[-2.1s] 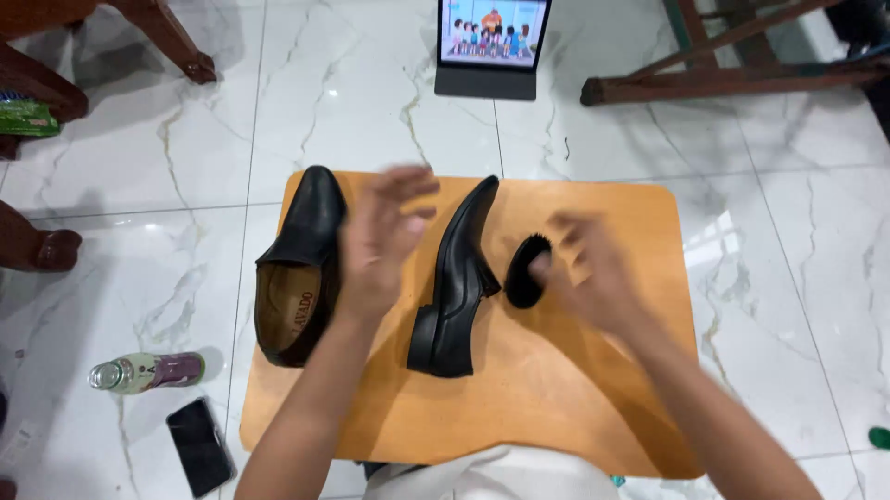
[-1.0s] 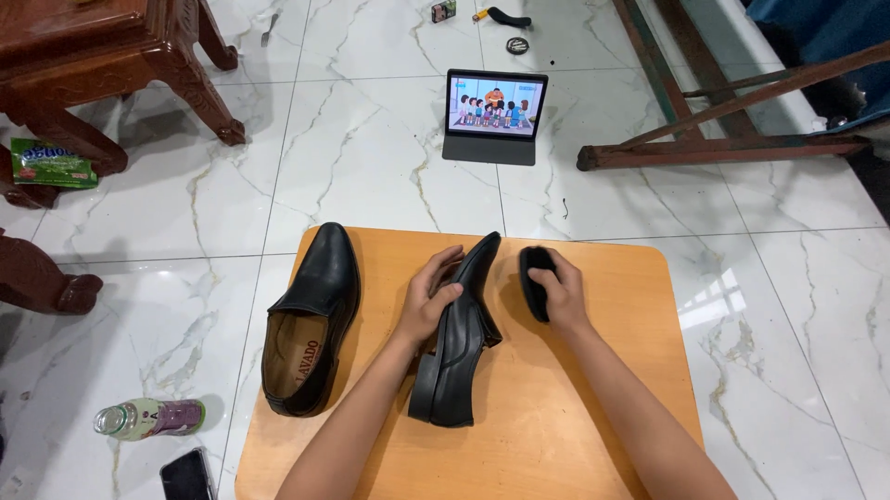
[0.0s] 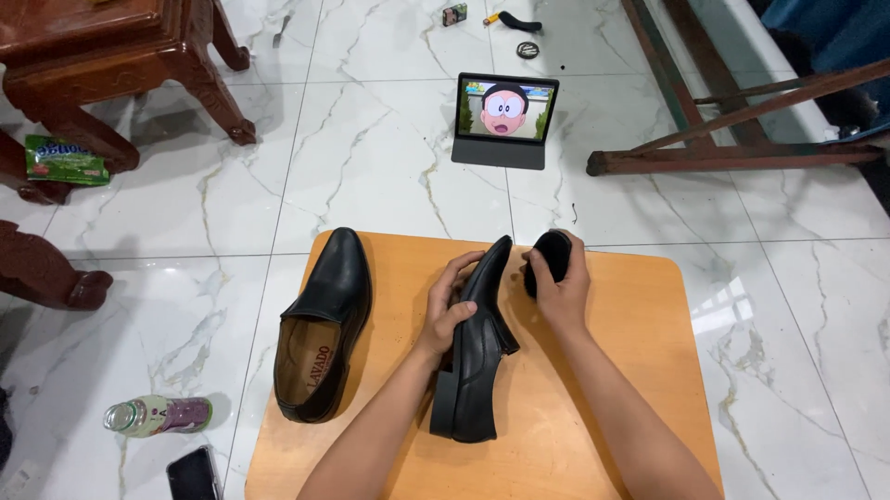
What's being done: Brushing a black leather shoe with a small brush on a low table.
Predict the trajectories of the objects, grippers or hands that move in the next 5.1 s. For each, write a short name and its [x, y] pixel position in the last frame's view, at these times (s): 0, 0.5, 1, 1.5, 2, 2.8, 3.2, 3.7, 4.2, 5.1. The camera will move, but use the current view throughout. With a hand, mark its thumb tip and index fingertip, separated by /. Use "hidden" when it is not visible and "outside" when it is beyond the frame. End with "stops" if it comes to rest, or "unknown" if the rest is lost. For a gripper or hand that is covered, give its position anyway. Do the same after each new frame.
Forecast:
black leather shoe: [474, 343] [473, 346] [458, 345] [457, 349] [450, 343] [468, 342] [470, 343] [468, 342] [465, 343] [457, 343]
small black shoe brush: [548, 261] [504, 255] [499, 285] [516, 264] [493, 282] [513, 260] [513, 261] [498, 279] [511, 260] [497, 275]
left hand: [477, 307]/[482, 252] [472, 300]/[479, 245] [459, 288]/[476, 244] [448, 269]/[480, 251] [449, 268]/[474, 254] [455, 263]/[463, 235] [452, 266]/[470, 243] [451, 260]/[473, 249] [437, 254]/[468, 251] [440, 257]/[462, 245]
right hand: [527, 255]/[540, 233] [513, 271]/[508, 230] [482, 300]/[505, 255] [507, 277]/[516, 245] [487, 298]/[501, 250] [500, 282]/[516, 239] [502, 281]/[514, 239] [492, 296]/[500, 248] [499, 282]/[510, 239] [488, 293]/[497, 247]

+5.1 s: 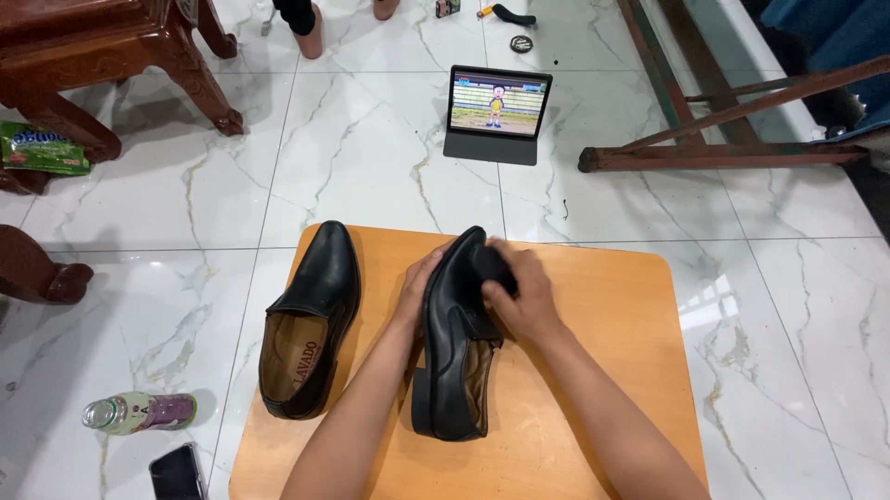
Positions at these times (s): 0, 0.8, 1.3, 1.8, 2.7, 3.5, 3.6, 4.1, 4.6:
black leather shoe: [452, 337] [471, 346] [469, 345] [472, 345] [468, 345] [456, 347] [453, 346] [445, 349] [445, 351]
small black shoe brush: [494, 269] [503, 260] [492, 281] [497, 277] [493, 287] [481, 295] [491, 279] stops
left hand: [436, 250]/[458, 239] [465, 264]/[474, 245] [460, 260]/[471, 244] [464, 262]/[474, 246] [458, 256]/[473, 246] [453, 253]/[470, 246] stops
right hand: [484, 288]/[494, 242] [526, 267]/[504, 244] [506, 277]/[492, 254] [507, 276]/[501, 273] [500, 285]/[504, 289] [488, 298]/[492, 299] [491, 285]/[495, 289] [488, 285]/[493, 291] [486, 292]/[491, 288]

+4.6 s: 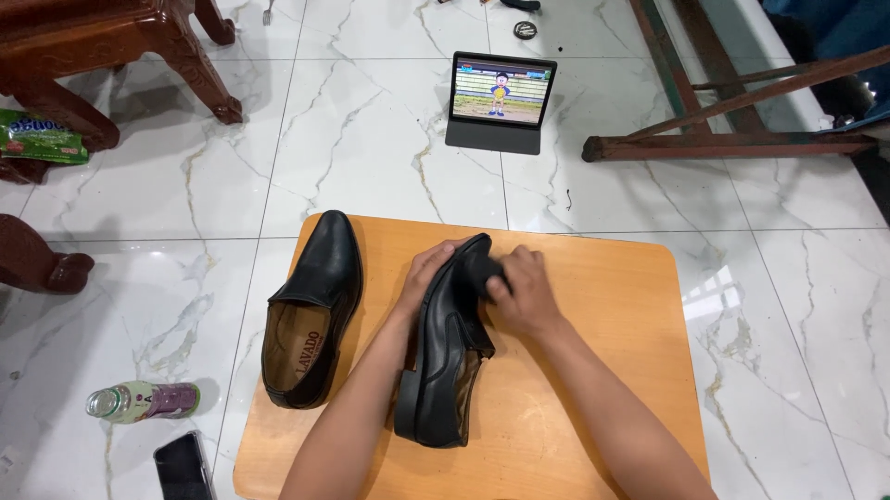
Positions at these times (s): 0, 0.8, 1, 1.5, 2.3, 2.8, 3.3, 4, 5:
black leather shoe: [445, 343] [445, 345] [443, 345] [445, 344] [444, 345] [447, 342] [456, 347] [455, 348] [466, 359]
small black shoe brush: [488, 276] [495, 263] [480, 287] [496, 267] [497, 264] [503, 260] [512, 254] [508, 268] [515, 278]
left hand: [450, 244]/[471, 239] [456, 246]/[475, 238] [452, 246]/[473, 239] [454, 246]/[475, 239] [454, 246]/[475, 238] [455, 247]/[475, 237] [464, 257]/[481, 242] [466, 256]/[483, 242] [494, 184]/[477, 169]
right hand: [487, 284]/[492, 280] [499, 268]/[501, 277] [483, 286]/[490, 291] [500, 269]/[505, 283] [508, 259]/[496, 256] [513, 254]/[504, 266] [528, 236]/[528, 276] [513, 250]/[510, 278] [518, 250]/[507, 267]

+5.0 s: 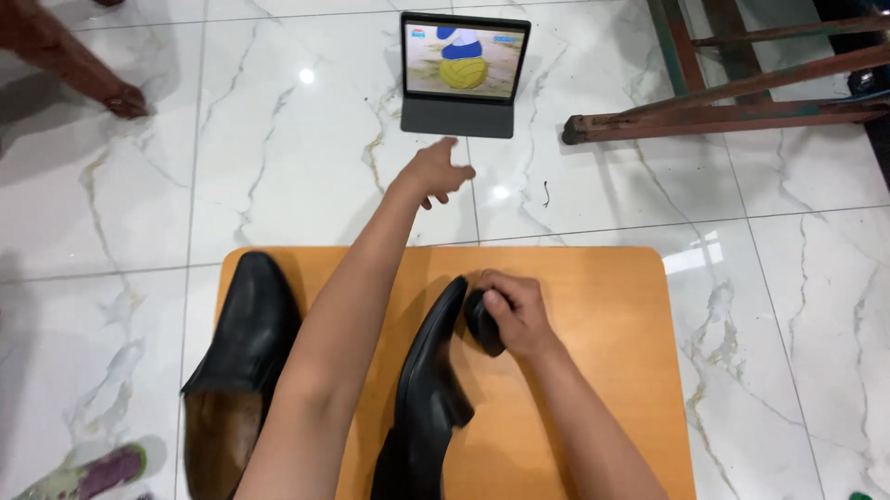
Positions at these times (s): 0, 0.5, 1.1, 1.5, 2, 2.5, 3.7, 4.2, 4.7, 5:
small black shoe brush: [481, 321] [488, 280] [486, 266] [482, 265] [481, 268] [482, 270] [482, 278] [495, 272] [488, 277] [475, 297]
left hand: [468, 172]/[449, 147] [492, 109]/[453, 98] [479, 108]/[436, 84] [482, 105]/[444, 78] [483, 116]/[447, 87] [482, 122]/[450, 85] [479, 112]/[433, 84] [478, 119]/[435, 90] [545, 147]/[533, 164] [440, 254]/[458, 238]
right hand: [486, 288]/[473, 301] [493, 260]/[486, 273] [492, 245]/[480, 267] [489, 244]/[477, 266] [492, 244]/[474, 273] [493, 247]/[475, 274] [497, 255]/[475, 283] [517, 242]/[485, 276] [513, 242]/[481, 262] [489, 257]/[475, 280]

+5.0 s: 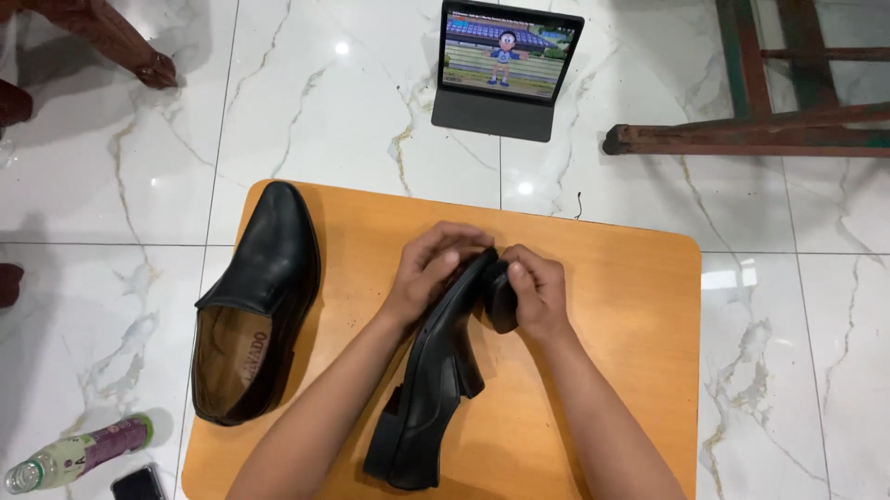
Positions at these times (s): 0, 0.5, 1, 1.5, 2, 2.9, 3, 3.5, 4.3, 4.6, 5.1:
black leather shoe: [432, 375] [409, 407] [386, 468] [400, 497] outside outside outside outside outside outside outside
small black shoe brush: [501, 296] [492, 311] [486, 334] [469, 359] [480, 359] [459, 368] [455, 371] [458, 343] [460, 324] [434, 361] [432, 366]
left hand: [466, 251]/[485, 232] [465, 277]/[477, 255] [468, 298]/[481, 274] [457, 307]/[469, 294] [440, 320]/[463, 301] [423, 330]/[442, 298] [427, 333]/[441, 297] [427, 341]/[437, 297] [430, 338]/[440, 298] [420, 324]/[437, 297] [418, 320]/[433, 295]
right hand: [519, 255]/[501, 276] [504, 269]/[492, 290] [505, 296]/[489, 311] [485, 326]/[503, 316] [451, 356]/[483, 354] [441, 361]/[438, 329] [433, 367]/[440, 330] [446, 345]/[461, 293] [449, 349]/[459, 287] [434, 382]/[438, 315] [434, 381]/[431, 320]

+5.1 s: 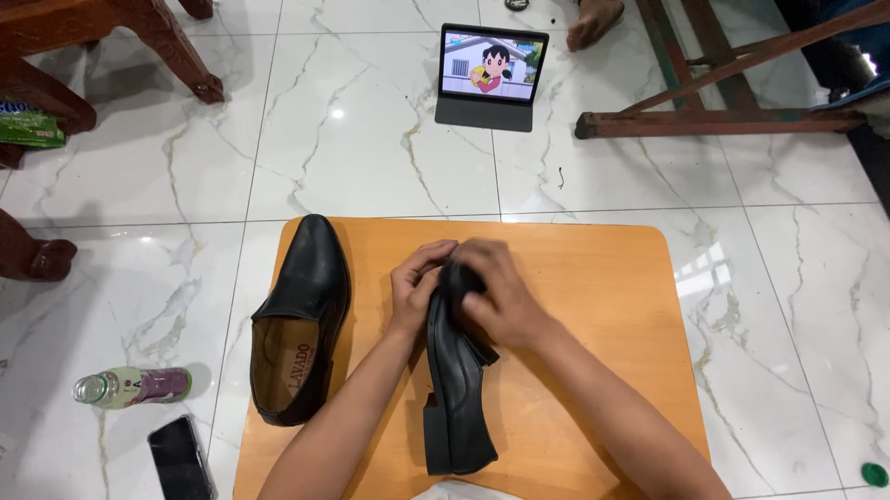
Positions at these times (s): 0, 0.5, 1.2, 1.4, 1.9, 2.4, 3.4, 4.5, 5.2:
small black shoe brush: [462, 285] [473, 290] [488, 283] [473, 311] [476, 306] [462, 325] [470, 303] [478, 273] [481, 267]
right hand: [465, 294]/[457, 250] [477, 292]/[453, 268] [469, 288]/[478, 270] [453, 319]/[462, 285] [460, 312]/[469, 288] [455, 316]/[465, 301] [470, 286]/[481, 284] [484, 267]/[494, 272] [485, 262]/[495, 268]

